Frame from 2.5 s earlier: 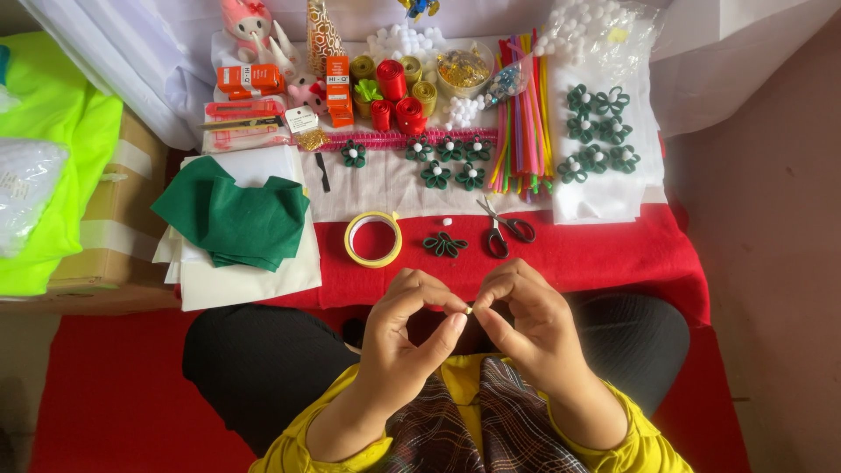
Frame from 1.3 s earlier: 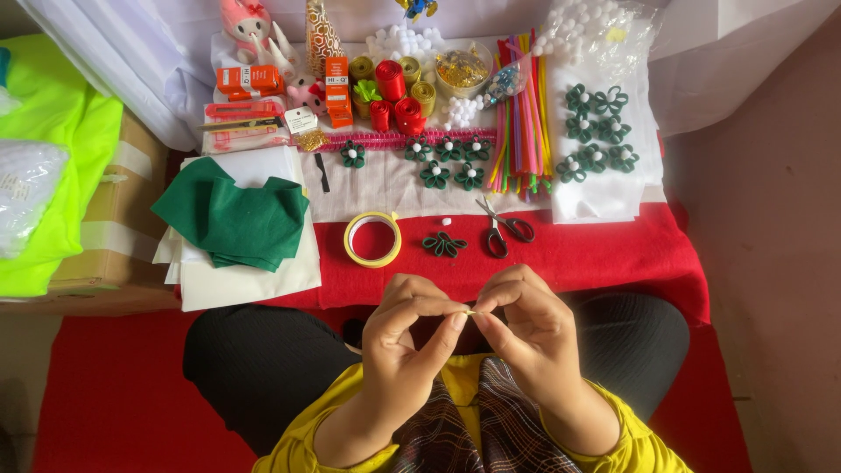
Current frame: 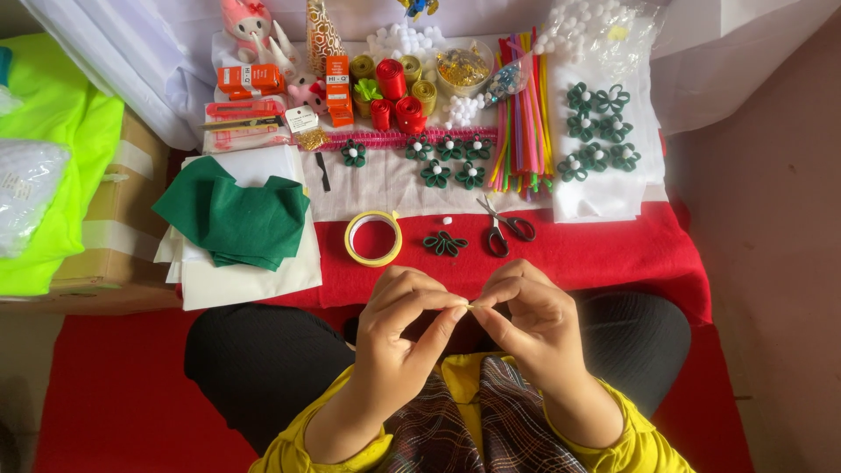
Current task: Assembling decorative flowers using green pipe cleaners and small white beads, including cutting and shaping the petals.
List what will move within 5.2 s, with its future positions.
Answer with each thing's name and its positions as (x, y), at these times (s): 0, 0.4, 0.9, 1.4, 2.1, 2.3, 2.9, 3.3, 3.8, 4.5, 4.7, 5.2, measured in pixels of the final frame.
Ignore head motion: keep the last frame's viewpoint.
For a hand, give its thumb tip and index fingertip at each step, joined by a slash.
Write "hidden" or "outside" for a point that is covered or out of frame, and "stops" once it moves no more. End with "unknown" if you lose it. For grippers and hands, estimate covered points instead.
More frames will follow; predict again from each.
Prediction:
green petal loop: (431, 242) (431, 242) (438, 242) (458, 270) (450, 312) (451, 314) (454, 315) (458, 315) (464, 314) (462, 312) (461, 317) (462, 322)
small pale yellow tape piece: (469, 307) (507, 275) (509, 278) (479, 321) (486, 344) (488, 331) (470, 324) (470, 323) (470, 324) stops
left hand: (462, 310)/(462, 305) (425, 249)/(428, 242) (427, 251)/(429, 249) (453, 295)/(439, 274) (456, 320)/(454, 306) (462, 327)/(455, 305) (459, 331)/(464, 316) (457, 332)/(462, 316) (463, 335)/(464, 318) (461, 333)/(461, 321) (462, 339)/(459, 328) (461, 341)/(463, 327)
right hand: (479, 317)/(480, 314) (510, 280)/(514, 281) (510, 284)/(514, 284) (489, 330)/(488, 325) (493, 352)/(496, 348) (497, 343)/(498, 335) (482, 332)/(484, 318) (484, 332)/(486, 321) (485, 336)/(484, 320) (477, 331)/(481, 317) (478, 339)/(476, 323) (482, 342)/(478, 329)

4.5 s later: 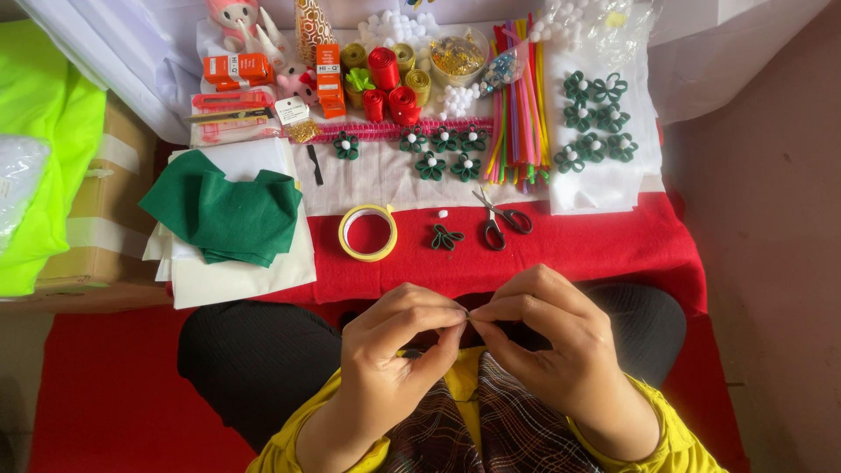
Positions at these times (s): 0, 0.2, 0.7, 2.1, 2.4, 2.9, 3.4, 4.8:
green petal loop: (467, 317) (466, 322) (469, 327) (463, 351) (453, 340) (418, 294) (411, 280) (468, 336)
green petal loop: (436, 243) (436, 243) (436, 243) (436, 243) (436, 243) (436, 243) (431, 244) (473, 340)
small pale yellow tape piece: (468, 323) (468, 324) (470, 327) (467, 343) (457, 330) (415, 283) (410, 272) (469, 336)
left hand: (460, 330)/(460, 318) (461, 337)/(458, 326) (460, 338)/(462, 324) (454, 356)/(453, 340) (444, 343)/(439, 328) (414, 300)/(405, 291) (413, 285)/(403, 281) (474, 353)/(460, 337)
right hand: (476, 328)/(481, 314) (477, 335)/(476, 319) (482, 339)/(478, 326) (481, 347)/(476, 337) (486, 279)/(486, 270) (430, 253)/(442, 248) (438, 248)/(443, 243) (488, 352)/(502, 341)

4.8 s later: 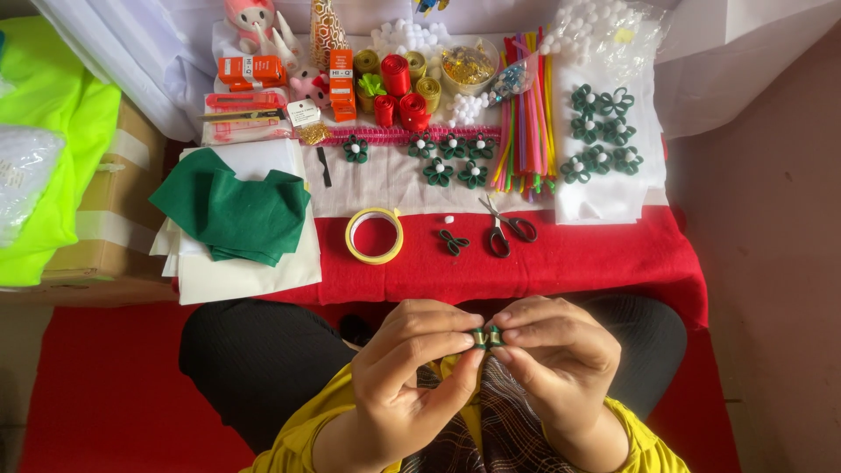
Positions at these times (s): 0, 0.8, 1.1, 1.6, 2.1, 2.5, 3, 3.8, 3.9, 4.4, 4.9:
green petal loop: (478, 338) (480, 340) (479, 341) (478, 336) (473, 344) (465, 352) (478, 342) (478, 322) stops
green petal loop: (494, 336) (489, 340) (485, 342) (486, 337) (493, 354) (488, 346) (499, 337) (498, 318) stops
left hand: (484, 354)/(472, 338) (485, 356)/(475, 339) (485, 355)/(475, 338) (486, 358)/(472, 335) (465, 356)/(458, 336) (455, 348)/(445, 324) (464, 342)/(461, 335) (469, 334)/(470, 328) stops
right hand: (496, 355)/(510, 345) (490, 357)/(502, 344) (487, 361)/(497, 343) (497, 366)/(491, 336) (508, 375)/(497, 343) (478, 360)/(488, 331) (489, 350)/(497, 340) (483, 348)/(498, 332) (487, 341)/(504, 315) (488, 342)/(503, 327) (492, 341)/(499, 320)

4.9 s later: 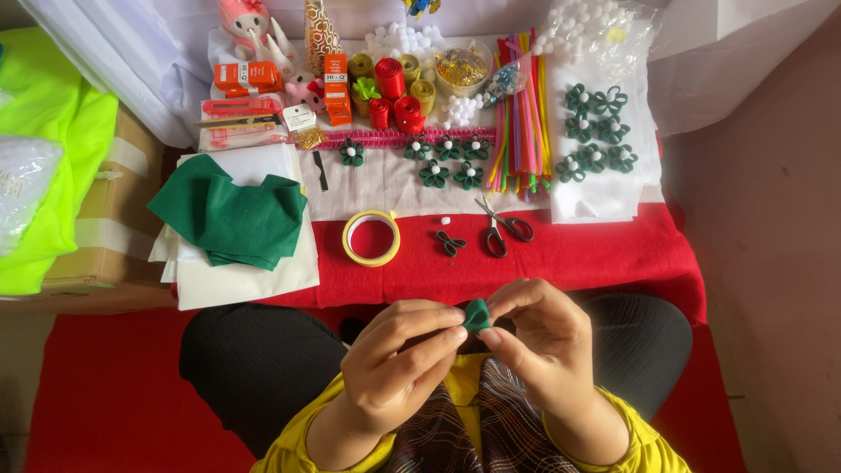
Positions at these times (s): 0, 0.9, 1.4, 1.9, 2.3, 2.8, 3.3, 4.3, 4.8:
green petal loop: (474, 322) (477, 331) (472, 319) (470, 306) (477, 309) (475, 308) (479, 313) (431, 300) (428, 246)
green petal loop: (478, 310) (482, 313) (468, 299) (467, 291) (470, 292) (477, 296) (472, 297) (428, 283) (428, 237)
left hand: (464, 335)/(463, 329) (463, 330)/(467, 324) (453, 313)/(456, 308) (452, 315)/(458, 305) (453, 317)/(459, 306) (459, 319)/(458, 299) (456, 319)/(455, 297) (421, 307)/(415, 281) (418, 248)/(425, 238)
right hand: (487, 339)/(493, 318) (495, 325)/(492, 297) (495, 317)/(496, 276) (469, 319)/(474, 305) (482, 326)/(486, 310) (475, 314)/(480, 302) (489, 312)/(497, 306) (488, 303)/(499, 261) (496, 275)/(492, 257)

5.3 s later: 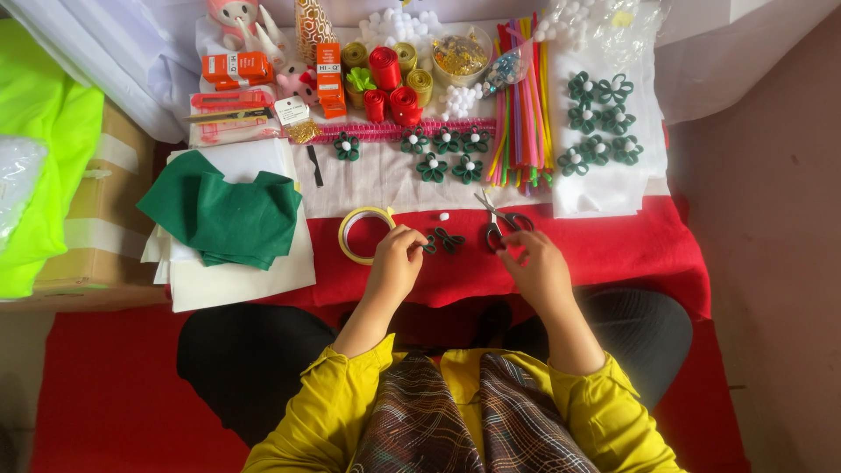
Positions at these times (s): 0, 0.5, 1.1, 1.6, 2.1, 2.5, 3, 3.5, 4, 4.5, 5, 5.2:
black-handled scissors: (499, 219) (499, 225) (495, 275) (487, 298) (490, 237) (496, 223) stops
small pale yellow tape piece: hidden hidden (456, 237) hidden hidden hidden (458, 272) (468, 283) (473, 291) (471, 300) (476, 312) (475, 316)
left hand: (418, 250)/(425, 245) (416, 245)/(419, 242) (435, 251)/(444, 234) (442, 262)/(445, 258) (417, 244)/(420, 235) (422, 250)/(422, 243) (456, 270)/(447, 255) (462, 287)/(462, 275) (468, 296)/(462, 283) (463, 310)/(457, 282) (471, 321)/(463, 305) (472, 324)/(464, 310)
right hand: (500, 256)/(504, 243) (497, 251)/(519, 235) (531, 288)/(473, 295) (528, 300)/(464, 316) (485, 262)/(498, 232) (496, 244)/(509, 228) (470, 286)/(473, 279) (485, 289)/(476, 285) (492, 296)/(481, 285) (479, 315)/(480, 295) (481, 319)/(480, 310) (481, 321)/(479, 315)

